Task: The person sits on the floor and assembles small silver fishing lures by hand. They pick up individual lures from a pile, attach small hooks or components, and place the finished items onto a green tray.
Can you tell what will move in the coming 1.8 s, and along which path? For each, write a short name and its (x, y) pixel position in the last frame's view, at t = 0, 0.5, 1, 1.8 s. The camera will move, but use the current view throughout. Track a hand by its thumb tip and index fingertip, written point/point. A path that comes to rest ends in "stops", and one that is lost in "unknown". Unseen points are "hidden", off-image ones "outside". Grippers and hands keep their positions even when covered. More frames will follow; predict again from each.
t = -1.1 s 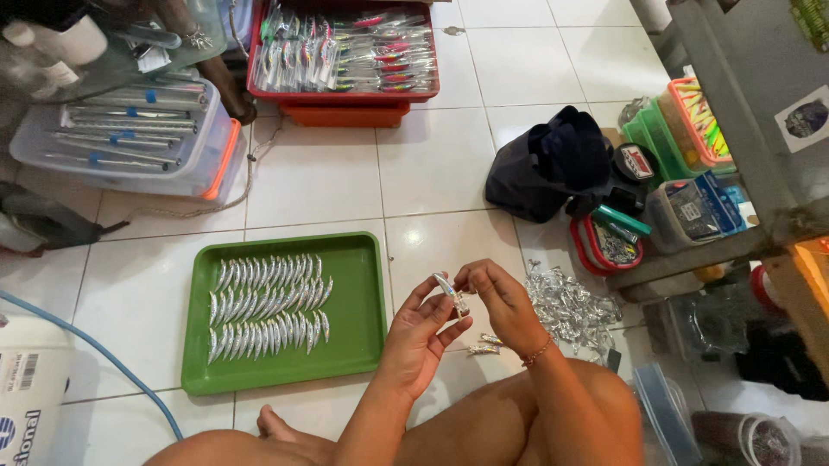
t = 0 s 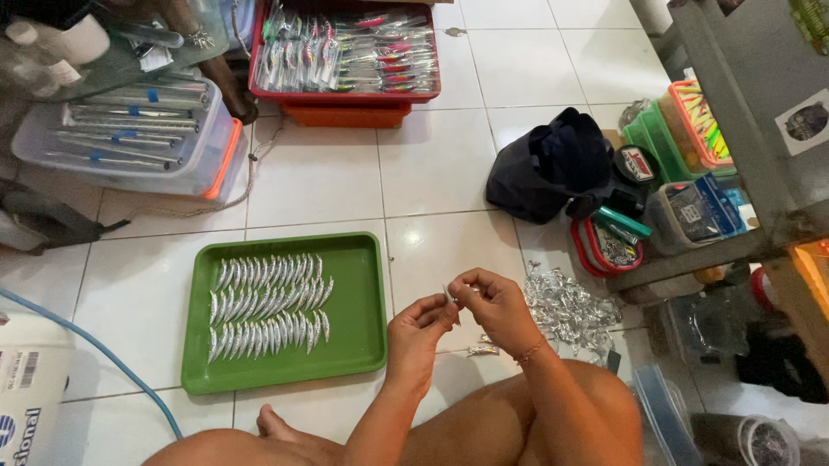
small silver fishing lure: (449, 294) (443, 295) (442, 296) (423, 292)
left hand: (457, 305)/(450, 297) (437, 297)/(444, 287) (433, 295)/(443, 290) (441, 297)/(437, 286)
right hand: (452, 286)/(452, 296) (452, 289)/(456, 296) (470, 280)/(473, 288) (443, 303)/(442, 304)

